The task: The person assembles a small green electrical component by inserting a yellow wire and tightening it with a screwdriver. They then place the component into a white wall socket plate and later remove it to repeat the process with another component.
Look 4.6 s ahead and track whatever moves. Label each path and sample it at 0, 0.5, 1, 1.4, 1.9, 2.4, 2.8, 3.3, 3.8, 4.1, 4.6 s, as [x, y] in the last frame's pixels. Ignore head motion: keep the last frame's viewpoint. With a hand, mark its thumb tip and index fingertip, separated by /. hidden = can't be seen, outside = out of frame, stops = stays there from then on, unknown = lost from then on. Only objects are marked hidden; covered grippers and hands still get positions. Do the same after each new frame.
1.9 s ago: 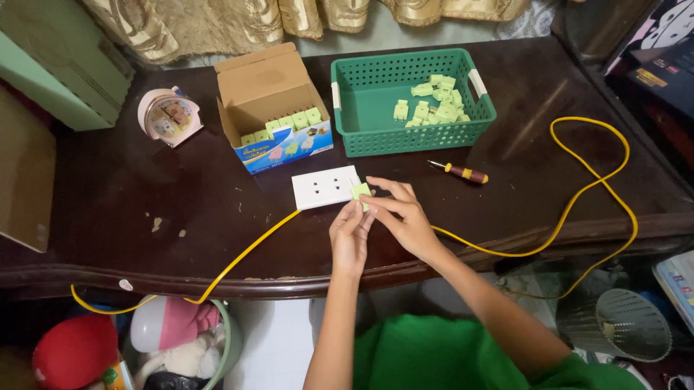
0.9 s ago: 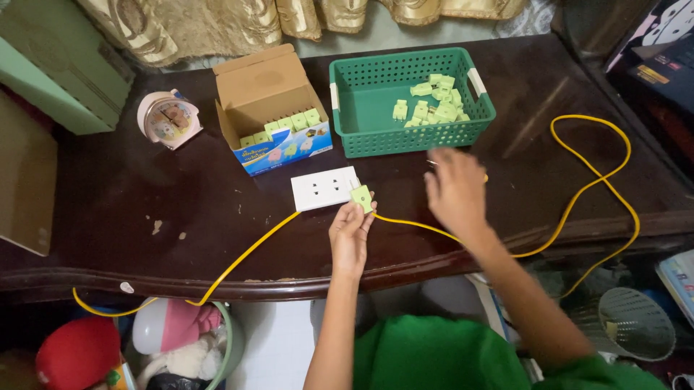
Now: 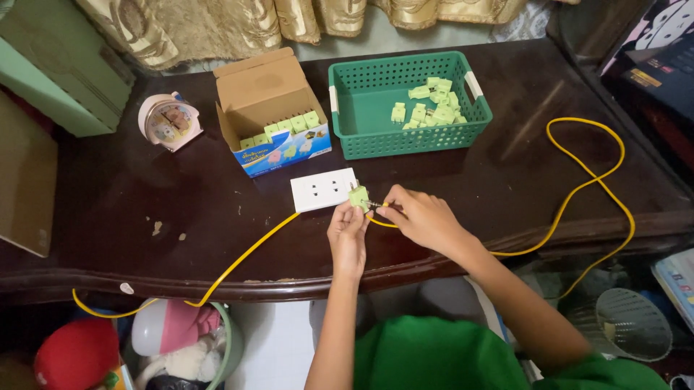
right hand: [384, 213]/[389, 206] [383, 220]/[390, 202] [377, 221]/[381, 190] [380, 196]/[389, 201] [381, 203]/[391, 200] [383, 217]/[390, 198] [383, 191]/[391, 214] [382, 202]/[397, 209] [383, 214]/[396, 211] [382, 201]/[385, 222] [383, 218]/[398, 219]

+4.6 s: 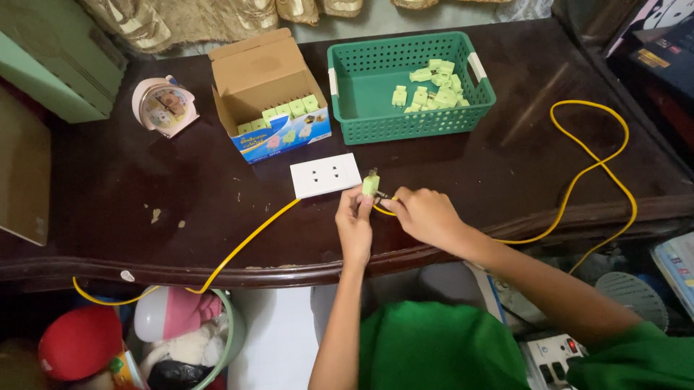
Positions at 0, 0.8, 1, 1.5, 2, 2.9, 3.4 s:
light green electrical plug: [371, 185] [368, 185] [369, 186] [369, 186] [359, 188] [375, 172] [358, 164]
maroon and yellow screwdriver: [401, 203] [400, 203] [400, 206] [404, 213] [449, 159] [456, 174] [456, 174]
left hand: [368, 195]/[368, 186] [367, 196]/[366, 186] [366, 196]/[366, 186] [365, 196]/[365, 186] [357, 190]/[355, 178] [379, 183]/[347, 145] [362, 199]/[300, 168]
right hand: [388, 205]/[403, 206] [387, 206]/[399, 206] [386, 207]/[398, 211] [387, 193]/[388, 218] [438, 161]/[441, 153] [386, 187]/[369, 188] [353, 171]/[354, 157]

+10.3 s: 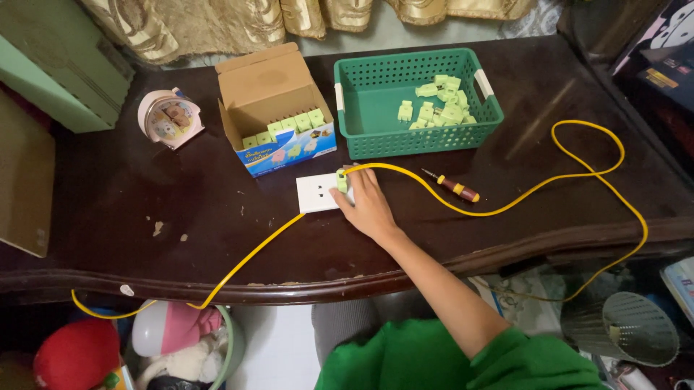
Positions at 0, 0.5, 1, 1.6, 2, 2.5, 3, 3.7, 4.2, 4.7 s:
white socket plate: [329, 192] [327, 191] [329, 193] [332, 192] [331, 191] [330, 191] [330, 190] [328, 191] [334, 189] [342, 200]
right hand: [334, 192]/[343, 172] [333, 192]/[342, 173] [334, 192]/[344, 174] [334, 191]/[340, 171] [337, 192]/[340, 170] [334, 188]/[341, 169] [334, 187]/[341, 171] [333, 192]/[341, 172] [334, 194]/[346, 168] [353, 207]/[360, 202]

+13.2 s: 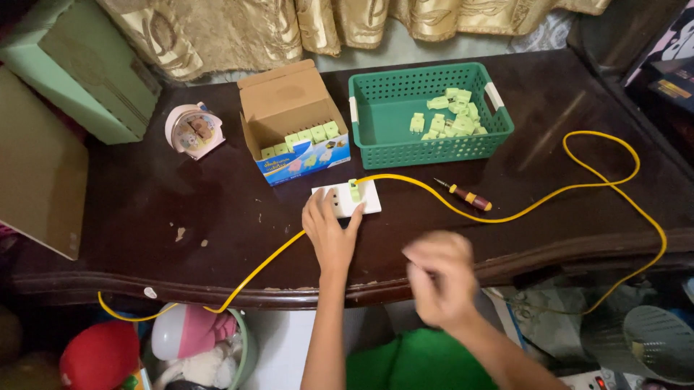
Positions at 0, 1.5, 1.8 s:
light green electrical plug: [355, 190] [378, 189] [397, 198]
yellow plug wire: [590, 185] [597, 202] [597, 208]
white socket plate: [347, 199] [335, 206] [331, 207]
left hand: [360, 208]/[332, 193] [373, 211]/[351, 183] [400, 210]/[389, 189]
right hand: [419, 269]/[410, 258] [368, 198]/[374, 189] [449, 174]/[434, 170]

